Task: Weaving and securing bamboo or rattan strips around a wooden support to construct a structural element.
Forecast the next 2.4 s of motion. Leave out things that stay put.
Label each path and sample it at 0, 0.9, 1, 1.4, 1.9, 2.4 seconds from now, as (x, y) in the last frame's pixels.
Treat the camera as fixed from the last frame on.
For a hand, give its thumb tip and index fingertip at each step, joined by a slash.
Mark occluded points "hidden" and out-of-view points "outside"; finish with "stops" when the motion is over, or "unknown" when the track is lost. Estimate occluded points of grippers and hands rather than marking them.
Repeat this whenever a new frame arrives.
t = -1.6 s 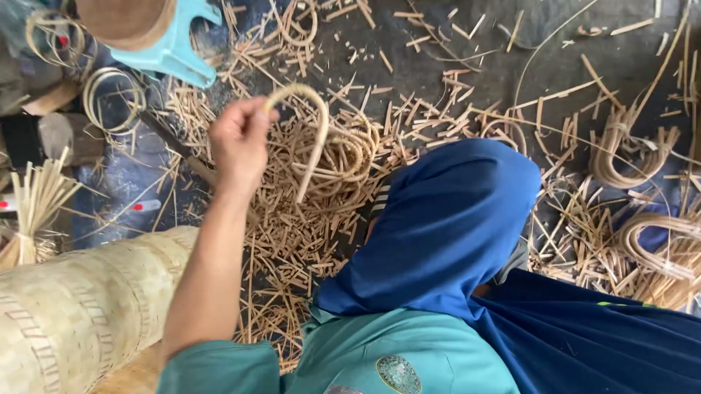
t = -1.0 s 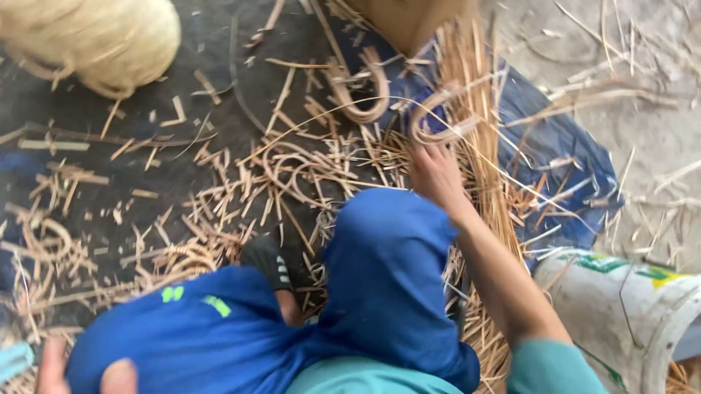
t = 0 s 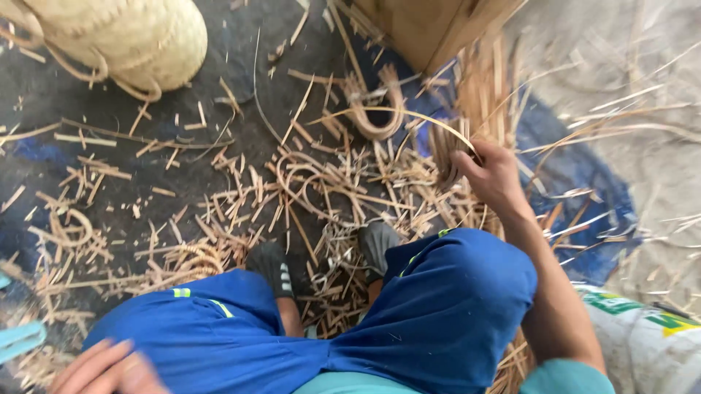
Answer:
tied bundle of U-shaped rattan canes: (449, 151) (282, 342) (284, 341) (283, 334) (281, 363) (296, 381)
long thin rattan binding strip: (422, 115) (414, 157) (401, 135) (367, 168) (364, 166) (402, 157)
left hand: (157, 346)/(142, 343) (356, 272)/(362, 255) (359, 278)/(363, 260) (362, 267)/(357, 250) (366, 274)/(356, 237) (375, 280)/(363, 242)
right hand: (457, 154)/(462, 152) (389, 253)/(393, 228) (388, 248)/(390, 230) (404, 243)/(405, 221) (405, 244)/(397, 239) (412, 253)/(412, 249)

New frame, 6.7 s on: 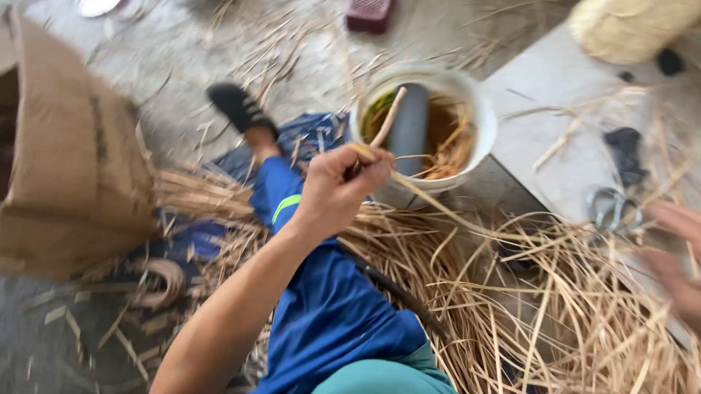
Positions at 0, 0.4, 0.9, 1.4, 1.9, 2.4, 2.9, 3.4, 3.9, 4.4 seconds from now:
long thin rattan binding strip: (438, 206) (244, 306) (281, 351) (310, 358) (303, 386) outside outside outside (300, 393) outside
single U-shaped rattan cane: (379, 134) (205, 371) outside outside outside outside outside outside outside outside
left hand: (385, 168)/(387, 164) (214, 384)/(207, 362) outside outside outside/(278, 390) outside outside outside outside outside
right hand: (587, 234)/(596, 197) (273, 310)/(264, 309) (292, 344)/(288, 342) (326, 346)/(311, 345) (333, 362)/(312, 375) (330, 368)/(308, 381) (330, 371)/(306, 389) (325, 371)/(304, 386) (328, 363)/(307, 378) (323, 373)/(298, 391)

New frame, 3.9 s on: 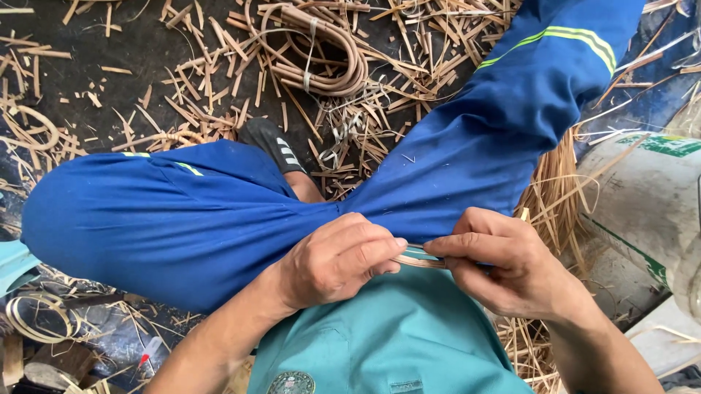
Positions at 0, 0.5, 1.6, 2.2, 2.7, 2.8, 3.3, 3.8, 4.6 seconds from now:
long thin rattan binding strip: (416, 257) (405, 260) (591, 237) (438, 272) (463, 297) (482, 290) (557, 234) (566, 228) (423, 185)
single U-shaped rattan cane: (405, 260) (400, 260) (445, 200) (429, 185) (424, 190) (414, 188) (427, 195) (427, 198) (432, 177)
left hand: (396, 265)/(401, 245) (391, 265)/(392, 251) (430, 212)/(424, 199) (411, 195)/(409, 187) (410, 199)/(411, 193) (408, 203)/(413, 197) (411, 199)/(417, 192) (416, 202)/(422, 196) (413, 179)/(414, 178)
right hand: (458, 265)/(431, 251) (449, 270)/(419, 255) (455, 217)/(453, 209) (456, 271)/(429, 243) (423, 232)/(413, 210) (429, 221)/(422, 204) (404, 173)/(424, 193) (404, 181)/(416, 192) (427, 218)/(416, 200)

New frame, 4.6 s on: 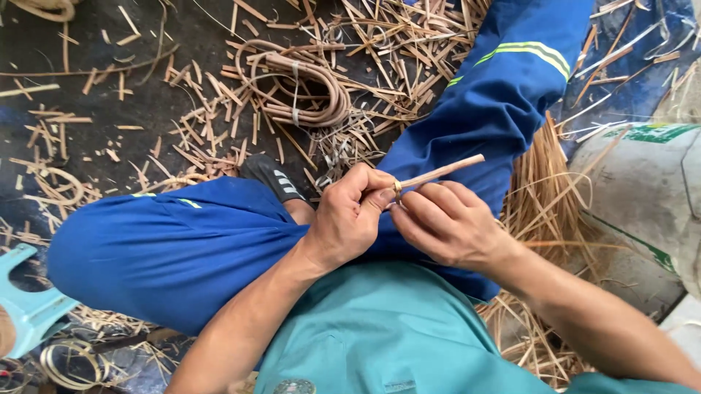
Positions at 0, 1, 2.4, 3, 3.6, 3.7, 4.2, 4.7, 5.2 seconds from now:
long thin rattan binding strip: (399, 193) (583, 145) (566, 151) (546, 136) (417, 249) (422, 249) (469, 270) (421, 302) (541, 229)
single U-shaped rattan cane: (405, 184) (420, 216) (403, 194) (411, 184) (405, 178) (413, 184) (407, 185) (412, 198) (419, 215)
left hand: (389, 188)/(390, 187) (403, 216)/(411, 203) (391, 197)/(400, 190) (396, 193)/(404, 185) (394, 189)/(402, 181) (398, 190)/(406, 183) (393, 194)/(400, 186) (402, 206)/(409, 200) (409, 221)/(405, 216)
right hand: (408, 222)/(393, 207) (397, 199)/(413, 217) (399, 220)/(387, 224) (407, 249)/(402, 245) (547, 311)/(537, 303) (552, 296)/(544, 268) (588, 323)/(585, 328) (420, 245)/(399, 227) (409, 188)/(414, 189)

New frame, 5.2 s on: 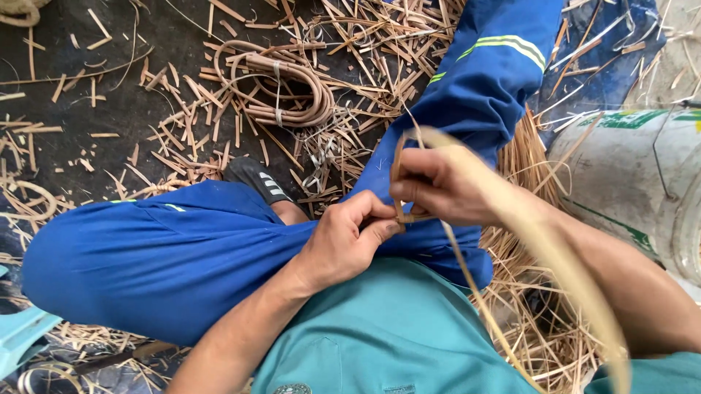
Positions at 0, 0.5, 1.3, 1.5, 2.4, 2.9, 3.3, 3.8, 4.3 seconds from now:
long thin rattan binding strip: (526, 230) (571, 238) (385, 160) (379, 153) (424, 160) (373, 150) (386, 166) (394, 162) (392, 143)
single U-shaped rattan cane: (405, 219) (413, 213) (405, 199) (402, 202) (418, 221) (408, 202) (407, 220) (417, 212) (412, 203)
left hand: (395, 226)/(392, 221) (396, 218)/(403, 202) (389, 208)/(397, 201) (392, 214)/(401, 207) (403, 225)/(407, 212) (393, 206)/(401, 201) (404, 233)/(403, 225) (402, 218)/(409, 205) (397, 205)/(408, 199)
right hand: (394, 192)/(399, 192) (396, 188)/(402, 194) (456, 214)/(454, 207) (400, 237)/(392, 233) (435, 146)/(434, 159) (418, 226)/(412, 221) (413, 214)/(412, 204) (437, 155)/(445, 174) (417, 228)/(410, 225)

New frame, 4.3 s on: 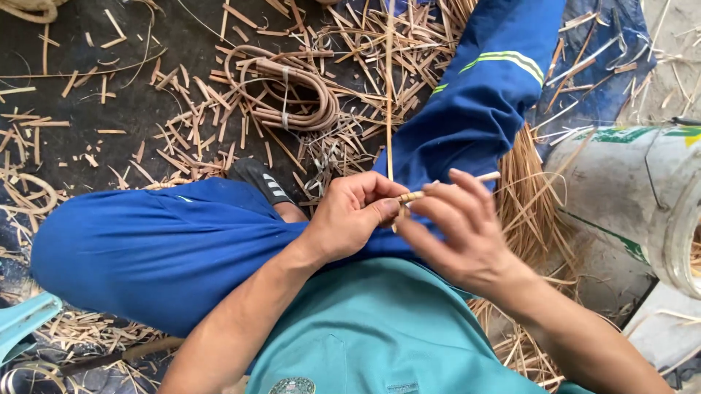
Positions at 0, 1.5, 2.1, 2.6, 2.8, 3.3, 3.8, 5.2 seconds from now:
long thin rattan binding strip: (390, 137) (417, 135) (419, 130) (398, 130) (422, 146) (406, 132) (405, 135) (411, 130)
single U-shaped rattan cane: (410, 197) (412, 201) (433, 216) (418, 201) (414, 210) (432, 213) (421, 199) (424, 194)
left hand: (395, 199)/(406, 193) (404, 210)/(410, 205) (417, 218)/(422, 204) (407, 206)/(413, 199) (411, 222)/(413, 213) (417, 215)/(422, 203) (412, 205)/(420, 198) (414, 198)/(422, 191)
right hand: (414, 218)/(407, 213) (412, 221)/(409, 212) (410, 177)/(419, 192) (413, 224)/(407, 221) (425, 218)/(419, 202) (425, 169)/(435, 186) (422, 222)/(411, 227) (421, 216)/(415, 221)

